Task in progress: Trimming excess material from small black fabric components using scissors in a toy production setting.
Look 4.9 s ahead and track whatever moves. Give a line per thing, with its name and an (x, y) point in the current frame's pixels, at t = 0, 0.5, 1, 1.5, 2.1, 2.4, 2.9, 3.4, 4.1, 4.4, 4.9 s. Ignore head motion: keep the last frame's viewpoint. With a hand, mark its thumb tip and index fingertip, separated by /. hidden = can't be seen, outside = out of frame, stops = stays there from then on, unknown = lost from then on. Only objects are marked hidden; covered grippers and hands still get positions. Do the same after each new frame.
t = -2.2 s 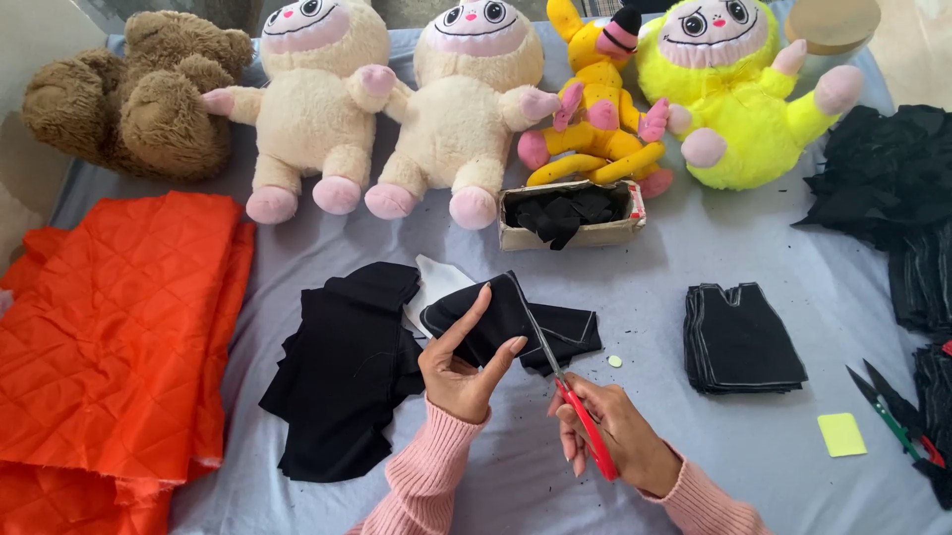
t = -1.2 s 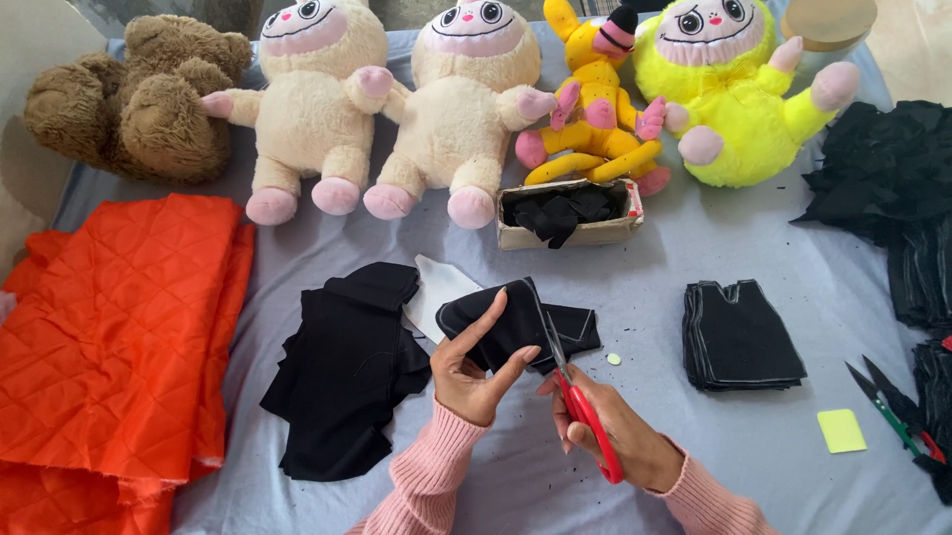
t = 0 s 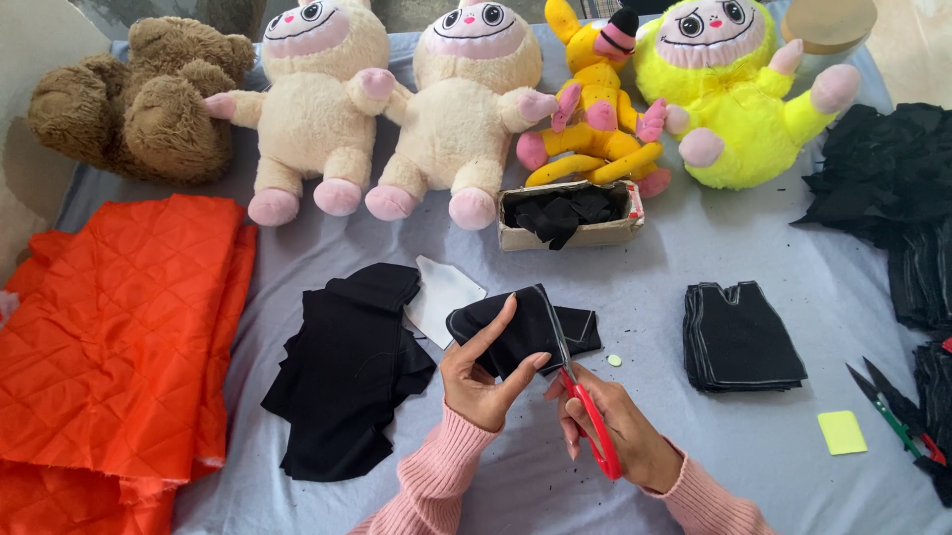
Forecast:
black fabric piece with white stitching: (510, 330) (509, 330) (508, 328) (508, 327) (508, 325) (523, 332) (539, 337) (540, 336) (539, 340) (538, 340) (527, 335)
left hand: (548, 356)/(513, 300) (547, 356)/(512, 300) (545, 356)/(511, 300) (547, 355)/(512, 300) (545, 356)/(510, 300) (556, 369)/(523, 304) (568, 382)/(541, 312) (568, 383)/(543, 314) (533, 350)/(554, 348) (538, 352)/(544, 328) (523, 348)/(536, 315)
right hand: (564, 400)/(546, 402) (561, 398)/(550, 406) (561, 396)/(552, 407) (561, 394)/(553, 409) (578, 419)/(546, 402) (585, 417)/(545, 399) (588, 397)/(546, 383) (588, 389)/(559, 400) (583, 394)/(542, 370) (582, 391)/(547, 390) (579, 394)/(554, 402)

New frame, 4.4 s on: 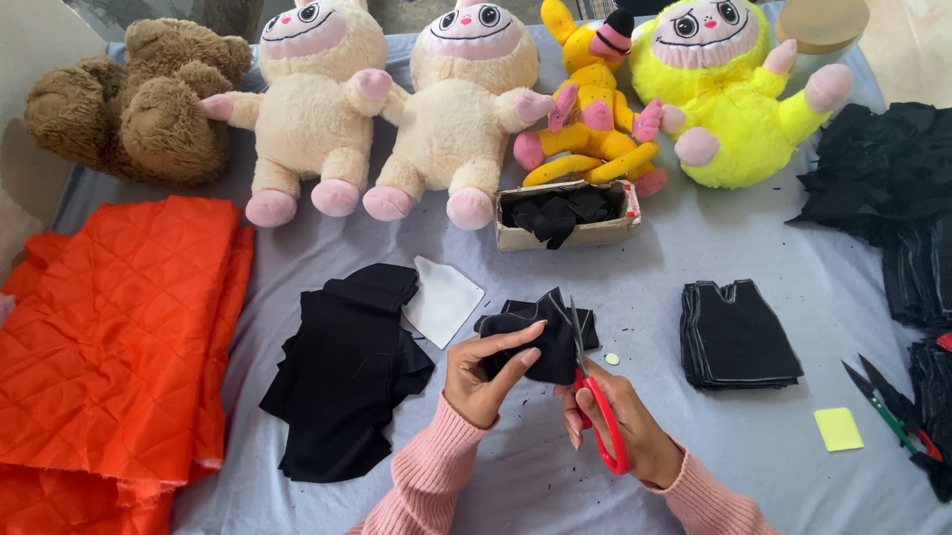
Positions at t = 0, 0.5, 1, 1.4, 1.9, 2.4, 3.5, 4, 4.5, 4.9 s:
red-handled scissors: (588, 382) (580, 384) (566, 393) stops
black fabric piece with white stitching: (535, 339) (525, 333) (506, 340) (507, 332) (513, 334) (511, 333) (512, 332) (510, 333) stops
left hand: (536, 351)/(542, 327) (521, 346)/(534, 314) (537, 351)/(514, 301) (542, 353)/(512, 298) (550, 361)/(520, 304) (548, 359)/(520, 304) (549, 359)/(518, 302) (544, 357)/(516, 301) (536, 355)/(511, 300) (533, 347)/(508, 297)
right hand: (580, 389)/(545, 388) (577, 392)/(552, 401) (559, 408)/(540, 412) (561, 408)/(541, 412) (570, 400)/(543, 408) (566, 402)/(545, 409) (565, 402)/(546, 409) (563, 403)/(546, 411) stops

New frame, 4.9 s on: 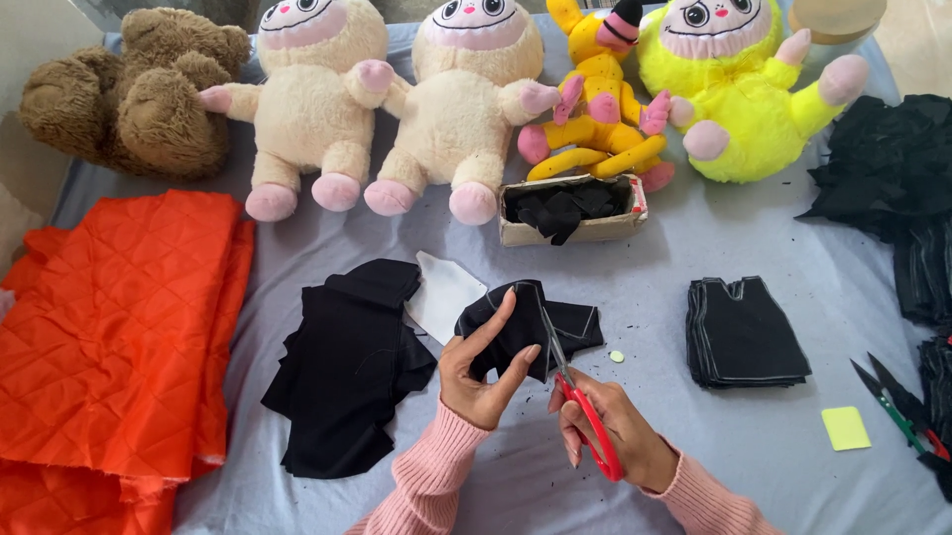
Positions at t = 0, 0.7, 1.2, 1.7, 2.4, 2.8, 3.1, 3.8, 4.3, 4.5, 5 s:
red-handled scissors: (568, 386) (569, 389) (569, 389) (568, 388) (577, 390) (588, 387) (588, 388) (589, 385) (588, 381) (587, 376) (589, 369)
black fabric piece with white stitching: (506, 330) (504, 331) (506, 331) (509, 330) (522, 339) (539, 350) (539, 350) (538, 350) (539, 350) (532, 346) (497, 339)
left hand: (536, 346)/(512, 296) (534, 349)/(510, 293) (538, 352)/(508, 295) (542, 353)/(510, 296) (557, 363)/(526, 304) (572, 376)/(548, 317) (572, 377)/(546, 316) (571, 377)/(545, 317) (573, 375)/(547, 315) (566, 368)/(542, 311) (518, 336)/(512, 306)
right hand: (560, 401)/(554, 415) (556, 402)/(554, 419) (561, 407)/(553, 418) (561, 405)/(551, 418) (580, 423)/(531, 360) (588, 413)/(544, 383) (589, 406)/(550, 395) (580, 390)/(559, 403) (577, 388)/(577, 418) (578, 385)/(574, 413) (590, 386)/(578, 401)

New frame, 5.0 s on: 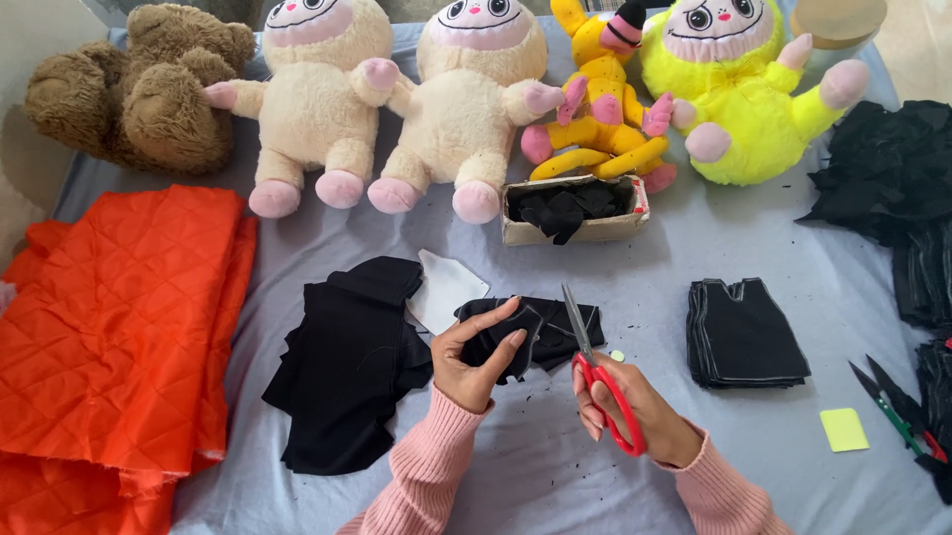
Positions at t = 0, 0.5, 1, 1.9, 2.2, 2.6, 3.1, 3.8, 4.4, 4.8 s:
red-handled scissors: (591, 367) (623, 344) (670, 327) (644, 332) (637, 326) (614, 313) (626, 306) (587, 356) (591, 352) (591, 349)
black fabric piece with white stitching: (500, 336) (547, 370) (567, 343) (568, 358) (564, 343) (544, 322) (530, 285) (514, 279) (522, 280) (522, 279)
left hand: (521, 333)/(515, 303) (572, 390)/(556, 301) (530, 331)/(511, 282) (546, 354)/(578, 326) (535, 348)/(557, 295) (550, 332)/(554, 310) (555, 300)/(551, 273) (545, 304)/(532, 266) (556, 310)/(541, 271) (556, 309)/(538, 269)
right hand: (592, 383)/(579, 399) (577, 371)/(583, 359) (614, 347)/(630, 332) (596, 357)/(602, 324) (598, 353)/(603, 320) (574, 339)/(575, 298) (580, 328)/(579, 288) (584, 382)/(555, 365) (582, 362)/(559, 369) (577, 359)/(560, 368)

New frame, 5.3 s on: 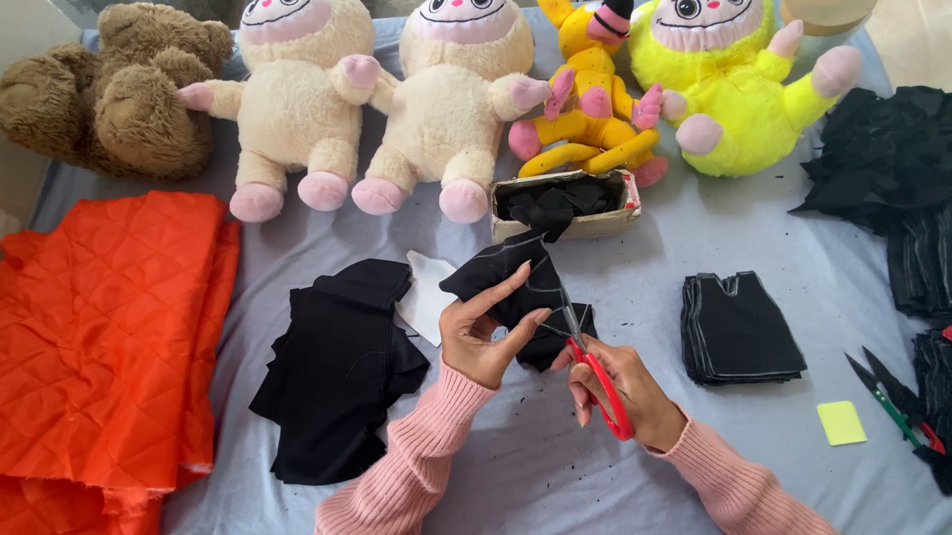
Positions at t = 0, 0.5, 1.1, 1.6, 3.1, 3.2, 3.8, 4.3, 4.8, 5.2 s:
red-handled scissors: (585, 352) (583, 352) (586, 357) (583, 363) (591, 375) stops
black fabric piece with white stitching: (509, 281) (505, 280) (498, 275) (499, 279) (514, 294) (515, 294) (518, 300) (511, 294) (509, 290) (525, 297)
left hand: (548, 312)/(526, 268) (544, 310)/(523, 266) (533, 309)/(518, 265) (528, 313)/(520, 266) (531, 338)/(541, 287) (529, 341)/(543, 290) (525, 346)/(544, 297) (526, 345)/(538, 289) (529, 342)/(538, 286) (541, 358)/(554, 293)
right hand: (567, 366)/(556, 377) (565, 368)/(559, 379) (573, 370)/(566, 385) (569, 381)/(562, 390) (581, 388)/(584, 404) (583, 390)/(592, 406) (581, 393)/(604, 413) (582, 408)/(598, 413) (581, 407)/(600, 411) (585, 411)/(588, 412)

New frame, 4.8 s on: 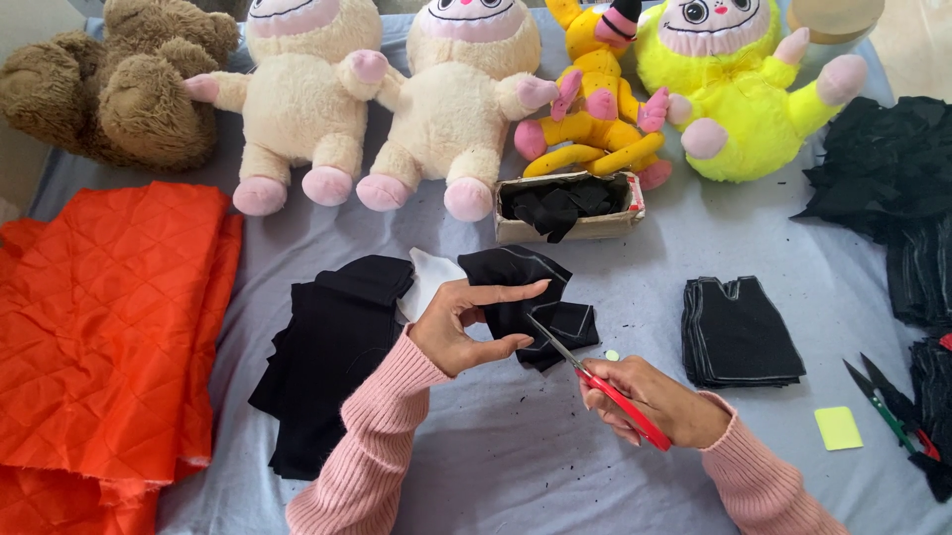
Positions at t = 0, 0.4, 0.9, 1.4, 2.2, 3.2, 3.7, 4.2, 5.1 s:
red-handled scissors: (592, 379) (595, 381) (596, 382) (595, 379) (595, 377) (599, 366) (598, 363) stops
black fabric piece with white stitching: (515, 288) (531, 296) (530, 306) (532, 306) (533, 304) (532, 294) stops
left hand: (534, 341)/(544, 286) (545, 357)/(560, 293) (549, 352)/(558, 272) (549, 353)/(559, 275) (555, 350)/(560, 272) (565, 332)/(552, 256) (568, 328)/(548, 252) (557, 317)/(541, 259) (549, 308)/(523, 263)
right hand: (584, 407)/(601, 411) (588, 411)/(590, 412) (585, 412)/(592, 416) (584, 407)/(593, 412) (591, 399)/(595, 411) (583, 381)/(589, 399) (581, 383)/(588, 397) (584, 379)/(593, 398) (598, 373)/(590, 392)

